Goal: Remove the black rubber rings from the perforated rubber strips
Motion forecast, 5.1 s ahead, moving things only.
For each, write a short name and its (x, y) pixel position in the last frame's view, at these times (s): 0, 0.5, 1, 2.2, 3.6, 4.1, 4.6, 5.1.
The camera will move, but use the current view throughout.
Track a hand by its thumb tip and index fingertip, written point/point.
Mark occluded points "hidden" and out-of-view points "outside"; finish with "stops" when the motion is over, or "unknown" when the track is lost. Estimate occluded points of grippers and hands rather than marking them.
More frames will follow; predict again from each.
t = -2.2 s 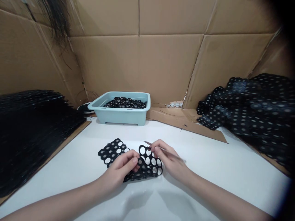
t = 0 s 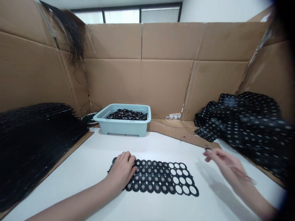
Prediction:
black perforated rubber strip: (153, 177) (139, 161) (140, 161) (135, 164) (135, 158) (135, 158) (136, 160) (137, 161)
reddish pointed blade tool: (237, 170) (229, 169) (224, 169) (208, 167) stops
left hand: (134, 165)/(137, 164) (127, 151)/(129, 152) (123, 148)/(127, 150) (124, 149)/(128, 146) (142, 166)/(139, 170) (135, 152)/(135, 162) (132, 153)/(133, 159) (130, 149)/(131, 157)

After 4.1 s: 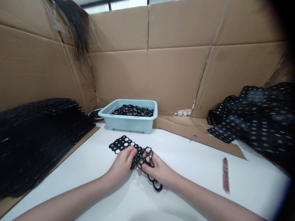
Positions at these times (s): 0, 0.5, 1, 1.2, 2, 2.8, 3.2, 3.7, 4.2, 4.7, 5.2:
black perforated rubber strip: (138, 157) (139, 159) (140, 160) (137, 164) (136, 170) (139, 175) (138, 175) (140, 173) (141, 172) (140, 175) (141, 178)
left hand: (138, 150)/(138, 160) (135, 151)/(136, 157) (133, 147)/(134, 155) (118, 133)/(122, 136) (140, 160)/(142, 170) (142, 166)/(143, 173) (138, 152)/(138, 161) (139, 169)/(144, 167) (136, 154)/(136, 158) (139, 154)/(139, 162) (140, 162)/(142, 165)
right hand: (141, 165)/(143, 160) (145, 169)/(143, 164) (148, 171)/(143, 164) (147, 176)/(142, 170) (141, 174)/(135, 179) (141, 175)/(139, 189) (138, 169)/(136, 177) (141, 167)/(139, 175) (139, 179)/(138, 177) (141, 172)/(139, 173) (143, 176)/(141, 174)

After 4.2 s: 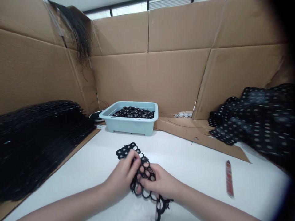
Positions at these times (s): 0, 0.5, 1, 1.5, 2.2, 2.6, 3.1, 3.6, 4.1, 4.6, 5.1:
black perforated rubber strip: (142, 175) (142, 178) (142, 182) (142, 182) (142, 177) (144, 179) (144, 176) (144, 177) (144, 177) (145, 175) (145, 174)
left hand: (137, 156)/(137, 160) (140, 156)/(140, 164) (141, 165)/(144, 168) (143, 167)/(143, 171) (131, 147)/(135, 150) (142, 168)/(141, 177) (138, 159)/(142, 170) (143, 161)/(143, 172) (132, 145)/(130, 154) (139, 160)/(137, 171) (143, 167)/(138, 171)
right hand: (140, 183)/(139, 181) (142, 175)/(140, 177) (144, 179)/(142, 177) (144, 179)/(140, 180) (142, 179)/(144, 170) (141, 168)/(146, 171) (141, 169)/(144, 170) (142, 171)/(142, 167) (141, 175)/(145, 179) (142, 170)/(146, 170) (144, 173)/(145, 169)

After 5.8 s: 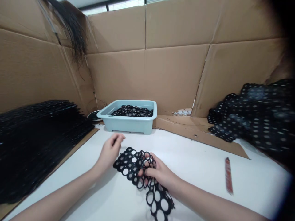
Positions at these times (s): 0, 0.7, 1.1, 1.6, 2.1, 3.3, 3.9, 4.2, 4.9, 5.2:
black perforated rubber strip: (143, 175) (142, 180) (143, 183) (143, 179) (145, 180) (144, 184) (144, 178) (146, 171) (147, 176) (148, 176)
handful of black rubber rings: (115, 141) (130, 161) (134, 167) (131, 150) (127, 157) (138, 164) (128, 148) (128, 146) (131, 164) (133, 168)
left hand: (122, 135)/(123, 139) (139, 157)/(139, 164) (146, 173)/(142, 166) (130, 144)/(131, 150) (133, 152)/(136, 155) (141, 165)/(143, 168) (128, 141)/(129, 148) (128, 142)/(130, 148) (141, 164)/(142, 165) (145, 168)/(145, 169)
right hand: (147, 173)/(144, 160) (140, 168)/(141, 166) (140, 170)/(141, 170) (146, 170)/(143, 164) (143, 164)/(139, 163) (142, 163)/(147, 172) (150, 156)/(152, 162) (154, 147)/(152, 154) (151, 152)/(147, 159) (150, 152)/(146, 160)

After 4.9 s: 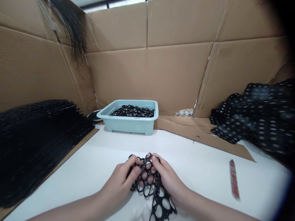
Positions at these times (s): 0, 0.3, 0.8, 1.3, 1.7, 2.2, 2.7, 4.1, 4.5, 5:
black perforated rubber strip: (148, 181) (150, 181) (150, 175) (148, 174) (147, 171) (149, 178) (149, 178) (145, 177) (143, 186) (146, 188)
handful of black rubber rings: (131, 168) (134, 172) (132, 170) (129, 166) (135, 172) (133, 169) (134, 169) (126, 150) (132, 167) (134, 171)
left hand: (142, 168)/(143, 169) (146, 172)/(146, 173) (142, 165)/(144, 172) (139, 163)/(140, 167) (146, 182)/(141, 170) (141, 167)/(140, 172) (139, 169)/(140, 171) (132, 148)/(133, 150) (139, 165)/(142, 167) (139, 167)/(144, 168)
right hand: (153, 155)/(148, 163) (152, 155)/(147, 163) (139, 181)/(141, 179) (145, 168)/(147, 171) (144, 170)/(147, 173) (143, 171)/(143, 172) (142, 171)/(141, 168) (144, 178)/(139, 170) (143, 199)/(136, 183) (141, 175)/(141, 177)

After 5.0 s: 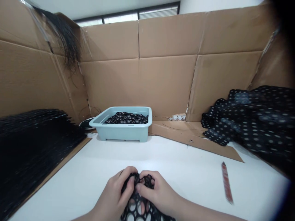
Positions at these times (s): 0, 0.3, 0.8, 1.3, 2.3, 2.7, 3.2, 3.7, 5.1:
black perforated rubber strip: (140, 200) (142, 187) (139, 188) (142, 198) (142, 196) (142, 194) (148, 183) (146, 190) (143, 191)
handful of black rubber rings: (128, 182) (130, 188) (112, 153) (119, 164) (128, 177) (129, 172) (120, 158) (133, 173) (115, 152)
left hand: (133, 177)/(138, 178) (143, 196)/(140, 184) (116, 148)/(117, 157) (125, 159)/(125, 166) (136, 176)/(134, 178) (135, 169)/(135, 177) (120, 149)/(121, 157) (135, 172)/(137, 176) (115, 144)/(116, 152)
right hand: (135, 186)/(136, 189) (134, 188)/(135, 188) (141, 180)/(144, 181) (139, 176)/(139, 176) (140, 179)/(138, 171) (141, 179)/(140, 172) (148, 169)/(151, 163) (139, 179)/(147, 166) (140, 180)/(145, 169)

